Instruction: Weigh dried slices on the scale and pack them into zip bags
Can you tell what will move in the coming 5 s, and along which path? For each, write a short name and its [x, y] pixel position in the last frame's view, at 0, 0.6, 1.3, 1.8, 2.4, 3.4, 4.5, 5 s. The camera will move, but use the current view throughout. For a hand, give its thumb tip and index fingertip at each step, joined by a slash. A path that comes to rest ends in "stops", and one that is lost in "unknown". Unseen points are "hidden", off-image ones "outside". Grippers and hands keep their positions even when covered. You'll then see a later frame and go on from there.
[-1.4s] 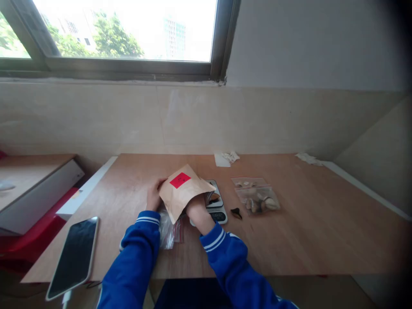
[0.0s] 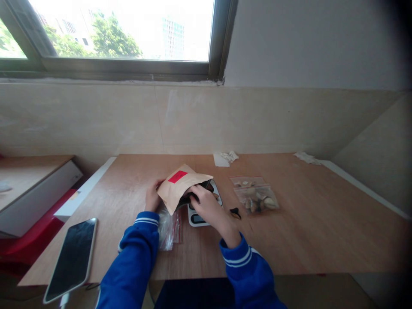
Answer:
brown paper pouch with red label: [180, 186] [170, 163] stops
clear zip bag with red seal: [167, 231] [167, 231] [167, 231] [167, 231] [167, 231] [167, 231] [167, 231] [165, 217]
dark triangular dried slice: [235, 212] [235, 212] [235, 212] [235, 212] hidden [202, 199] [193, 199] [193, 199]
pale wedge-shaped dried slice: hidden [195, 189] hidden hidden [229, 184] stops
dark oval dried slice: hidden [211, 182] hidden hidden [191, 183] [196, 187] stops
left hand: [165, 188]/[166, 181] [166, 185]/[164, 182] [167, 183]/[163, 185] [167, 183]/[163, 185] [167, 183]/[164, 185] [168, 183]/[164, 182] [158, 203]/[160, 200] [168, 219]/[166, 214]
right hand: [192, 197]/[183, 197] [214, 179]/[206, 178] [194, 188]/[197, 185] unknown

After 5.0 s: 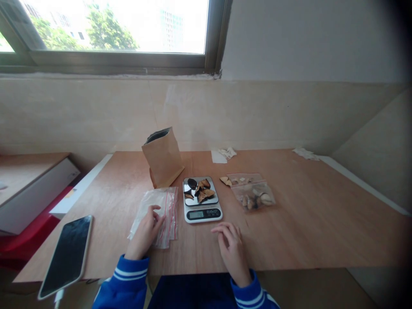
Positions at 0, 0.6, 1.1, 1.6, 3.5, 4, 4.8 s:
brown paper pouch with red label: [163, 158] [163, 158] [163, 158] [163, 158] [178, 185] [169, 161] [167, 158]
rounded tan dried slice: hidden hidden hidden hidden hidden [195, 194] [204, 178]
left hand: [164, 216]/[162, 211] [170, 225]/[171, 218] [152, 218]/[155, 212] [164, 185]/[142, 172] [163, 185]/[164, 178] [165, 182]/[163, 179] [165, 181]/[162, 178]
right hand: [223, 235]/[213, 234] [182, 231]/[176, 223] [178, 227]/[173, 227] [206, 234]/[199, 237] unknown

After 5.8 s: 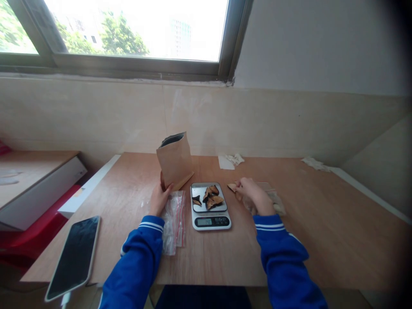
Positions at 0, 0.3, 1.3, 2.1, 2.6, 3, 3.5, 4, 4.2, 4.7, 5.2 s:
clear zip bag with red seal: [173, 221] [173, 221] [173, 221] [172, 206] [187, 211] [170, 206] [173, 208] stops
dark oval dried slice: [224, 201] [239, 210] [239, 210] [239, 210] [239, 210] [239, 210] [239, 210] [239, 210] [239, 210] [231, 206] [222, 201]
large orange-brown dried slice: [214, 202] [214, 202] [214, 202] [214, 202] [214, 202] [214, 202] [224, 201] [235, 196] stops
left hand: [173, 184]/[169, 180] [173, 185]/[169, 180] [158, 190]/[156, 186] [182, 219]/[178, 230] [168, 215]/[165, 232] [157, 211]/[150, 227] [161, 213]/[153, 229] [160, 214]/[154, 231] [160, 215]/[153, 231] [161, 216]/[154, 232] [164, 215]/[157, 231]

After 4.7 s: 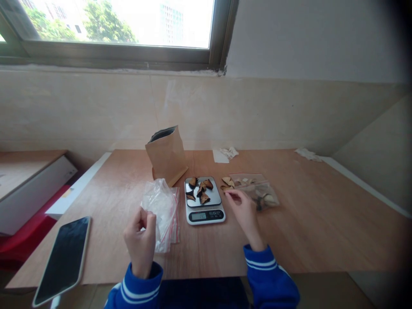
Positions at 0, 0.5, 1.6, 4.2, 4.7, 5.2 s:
clear zip bag with red seal: [160, 208] [161, 207] [168, 213] hidden hidden [173, 204]
dark oval dried slice: [224, 200] [214, 196] [214, 196] [206, 200] [206, 202] hidden
left hand: [152, 214]/[145, 231] [155, 213]/[148, 230] [154, 208]/[154, 208] unknown
right hand: [228, 195]/[226, 194] [220, 199]/[214, 196] [188, 204]/[180, 207] [207, 204]/[202, 197] [207, 204]/[202, 204] [207, 192]/[207, 190]

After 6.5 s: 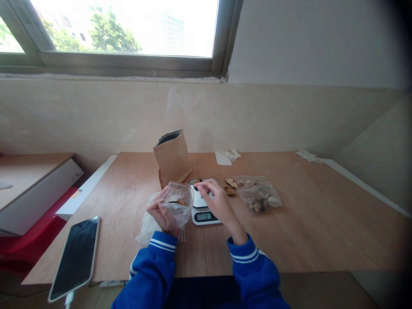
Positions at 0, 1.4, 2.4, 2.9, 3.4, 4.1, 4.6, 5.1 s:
clear zip bag with red seal: [177, 205] [178, 206] [178, 205] [180, 204] [182, 202] [202, 213] [203, 220] [217, 215]
rounded tan dried slice: [197, 183] [197, 183] [197, 183] [178, 195] hidden hidden hidden hidden
right hand: [202, 187]/[197, 187] [209, 188]/[204, 185] [198, 186]/[195, 180] [181, 184]/[180, 182] [183, 213]/[195, 191] [221, 205]/[208, 200] [225, 207]/[211, 207] [231, 205]/[222, 196]

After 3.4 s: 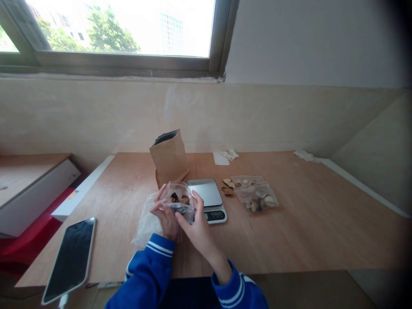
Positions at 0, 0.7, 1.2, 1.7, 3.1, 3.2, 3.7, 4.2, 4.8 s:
clear zip bag with red seal: [178, 203] [198, 214] [199, 221] [213, 216] [212, 223] stops
left hand: [168, 206]/[168, 200] [179, 203]/[184, 199] [177, 209]/[183, 204] [197, 216]/[201, 206] [188, 210]/[194, 211] [190, 211]/[195, 212] [191, 212]/[193, 216] [189, 211]/[191, 214] [192, 212]/[193, 211]
right hand: [179, 214]/[191, 192] [217, 206]/[205, 200] [221, 208]/[208, 208] [227, 205]/[218, 197] [236, 211]/[229, 206] [237, 211]/[229, 208] [237, 212]/[231, 212] [235, 211]/[228, 210] [230, 212]/[228, 210]

